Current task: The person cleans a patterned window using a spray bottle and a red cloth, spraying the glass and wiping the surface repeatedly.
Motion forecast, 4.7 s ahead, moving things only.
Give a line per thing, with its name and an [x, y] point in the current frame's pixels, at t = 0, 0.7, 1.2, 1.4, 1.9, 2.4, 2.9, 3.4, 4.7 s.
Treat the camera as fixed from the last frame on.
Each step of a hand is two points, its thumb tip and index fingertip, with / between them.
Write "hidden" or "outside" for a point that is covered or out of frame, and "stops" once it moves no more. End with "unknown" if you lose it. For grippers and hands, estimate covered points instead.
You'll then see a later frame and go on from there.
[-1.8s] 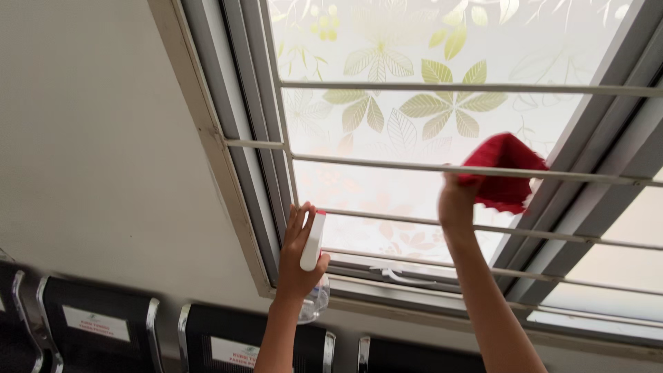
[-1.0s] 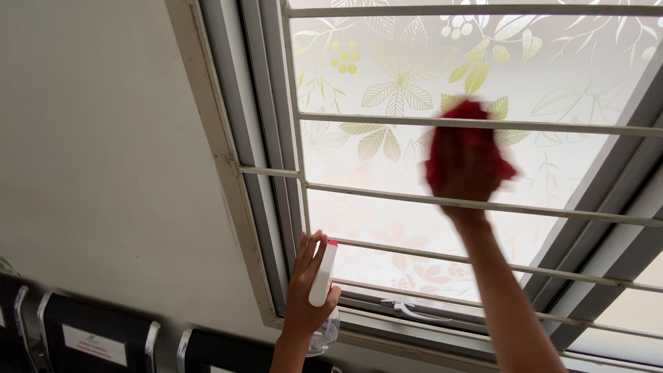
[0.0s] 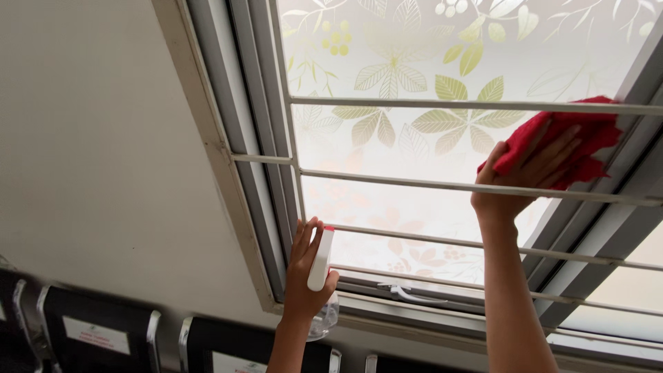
clear spray bottle with white trigger head: [323, 282] [322, 314] [338, 319] [340, 323] [338, 326] [337, 331] [333, 328] [318, 326] [311, 370]
red cloth: [559, 145] [415, 261] [527, 261] [469, 227] [348, 250] [332, 251] [356, 259] [513, 248] [397, 328]
left hand: [324, 271]/[320, 222] [329, 304]/[329, 257] [345, 307]/[350, 267] [347, 313]/[351, 271] [346, 317]/[354, 276] [344, 322]/[352, 278] [339, 321]/[346, 281] [327, 317]/[332, 277] [326, 359]/[325, 309]
right hand: [487, 146]/[533, 124] [450, 254]/[436, 244] [513, 250]/[534, 249] [413, 215]/[459, 212] [375, 264]/[346, 262] [353, 253]/[332, 250] [386, 270]/[354, 273] [473, 265]/[480, 235] [422, 318]/[412, 307]

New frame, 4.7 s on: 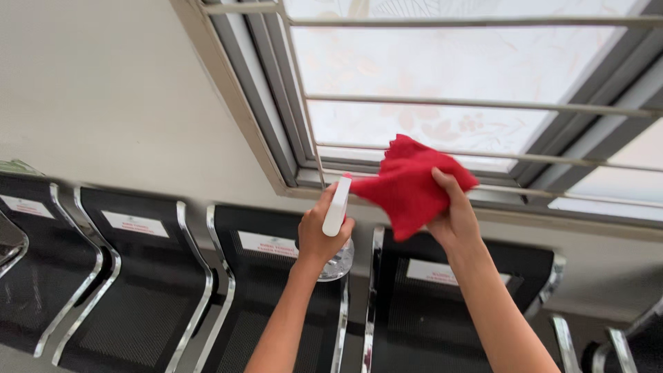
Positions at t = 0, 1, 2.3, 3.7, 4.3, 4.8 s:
clear spray bottle with white trigger head: [335, 227] outside [559, 283] [560, 176] [538, 183] [544, 182]
red cloth: [412, 184] outside outside [660, 198] [641, 144] [538, 115]
left hand: [346, 217]/[341, 176] outside/[624, 340] [568, 281]/[585, 252] [570, 161]/[569, 132] [541, 172]/[548, 133] [547, 173]/[554, 134]
right hand: [438, 173]/[427, 164] outside outside [649, 196]/[637, 184] [590, 136]/[643, 124] [521, 131]/[526, 100]

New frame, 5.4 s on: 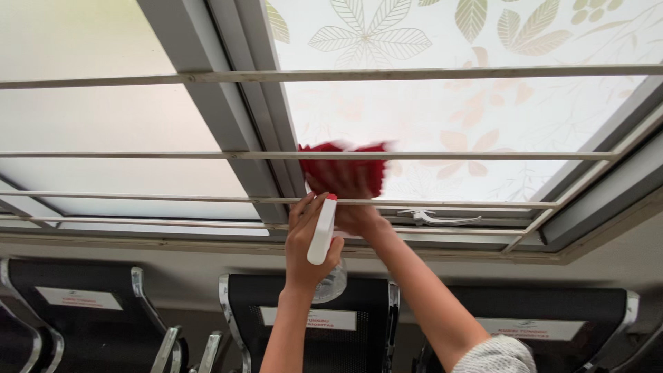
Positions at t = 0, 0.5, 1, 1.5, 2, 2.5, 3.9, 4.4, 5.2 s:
clear spray bottle with white trigger head: [324, 251] [323, 245] [320, 246] [320, 243] [318, 239] [320, 240] [338, 247] [398, 310] [414, 326]
red cloth: [344, 170] [519, 163] [348, 193] [342, 185] [433, 187] [346, 189] [398, 204] [454, 292] [461, 310]
left hand: [332, 235]/[332, 198] [330, 230]/[328, 197] [326, 229]/[325, 192] [327, 227]/[325, 191] [324, 224]/[321, 192] [326, 224]/[324, 193] [345, 240]/[343, 207] [411, 306]/[424, 247] [433, 303]/[450, 267]
right hand: [323, 197]/[320, 171] [470, 145]/[516, 143] [335, 220]/[325, 207] [329, 217]/[320, 195] [406, 206]/[415, 207] [335, 211]/[331, 200] [421, 213]/[413, 206] [453, 270]/[438, 259] [451, 295]/[431, 296]

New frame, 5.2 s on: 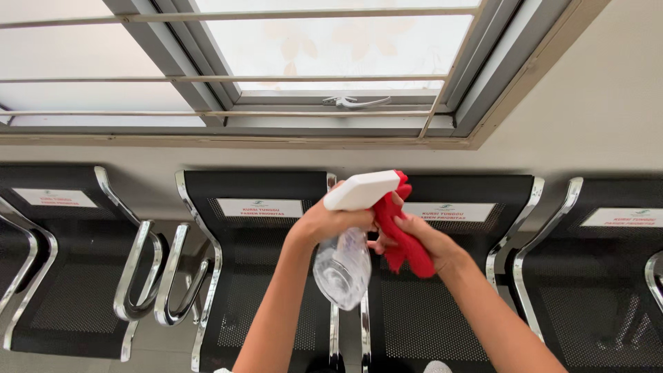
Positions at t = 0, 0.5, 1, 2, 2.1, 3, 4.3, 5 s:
clear spray bottle with white trigger head: [347, 238] [325, 179] [282, 159] [255, 150] [255, 151] [250, 148] stops
red cloth: [401, 228] [402, 177] [378, 132] [385, 42] [297, 57] [264, 76] [378, 84] [415, 85]
left hand: [368, 218]/[391, 183] [354, 180]/[319, 139] [298, 163]/[283, 129] [266, 146]/[244, 95] [267, 146]/[244, 95] [262, 141]/[246, 94] [259, 137]/[248, 98] [255, 136]/[244, 97]
right hand: [398, 215]/[381, 217] [406, 178]/[399, 165] [372, 128]/[392, 112] [361, 80]/[364, 43] [313, 92]/[302, 55] [278, 91]/[252, 79] [407, 81]/[403, 89] [416, 84]/[412, 76]

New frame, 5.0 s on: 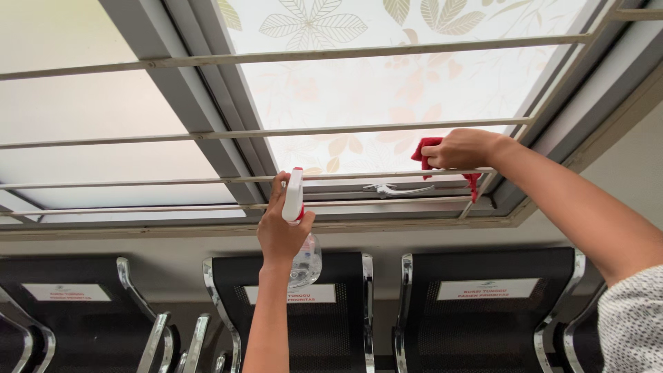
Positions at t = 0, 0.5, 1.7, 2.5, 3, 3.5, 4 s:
clear spray bottle with white trigger head: [299, 226] [294, 227] [316, 255] [296, 160] [295, 168] stops
red cloth: [440, 159] [447, 123] [372, 203] [458, 42] [312, 78] [320, 77] [314, 62]
left hand: [305, 213]/[295, 180] [300, 214]/[291, 179] [321, 234]/[318, 203] [304, 135]/[281, 95] [305, 144]/[287, 108] [306, 140]/[285, 103] [307, 141]/[285, 103]
right hand: [441, 158]/[437, 152] [428, 134]/[445, 125] [400, 165]/[371, 174] [401, 28]/outside [321, 108]/[292, 75] [320, 94]/[297, 83] [319, 80]/[288, 77]

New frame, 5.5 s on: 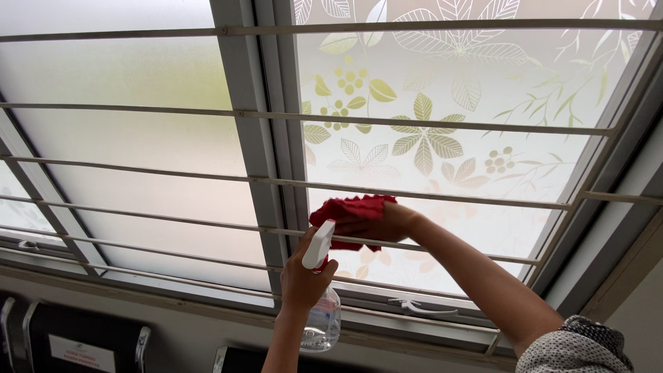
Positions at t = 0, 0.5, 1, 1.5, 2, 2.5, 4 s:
clear spray bottle with white trigger head: [320, 287] [324, 289] [323, 291] [338, 273] [310, 280] [315, 289] [308, 289]
red cloth: [352, 220] [356, 224] [361, 209] [530, 181] [354, 221] [332, 220] [382, 201]
left hand: [333, 263]/[318, 228] [336, 264]/[325, 230] [338, 269]/[324, 238] [355, 255]/[355, 240] [323, 259]/[317, 225] [328, 265]/[323, 231] [321, 265]/[319, 238]
right hand: [352, 227]/[336, 210] [360, 228]/[339, 217] [369, 215]/[348, 207] [482, 178]/[524, 159] [368, 239]/[337, 231] [332, 224]/[314, 208] [401, 230]/[365, 226]

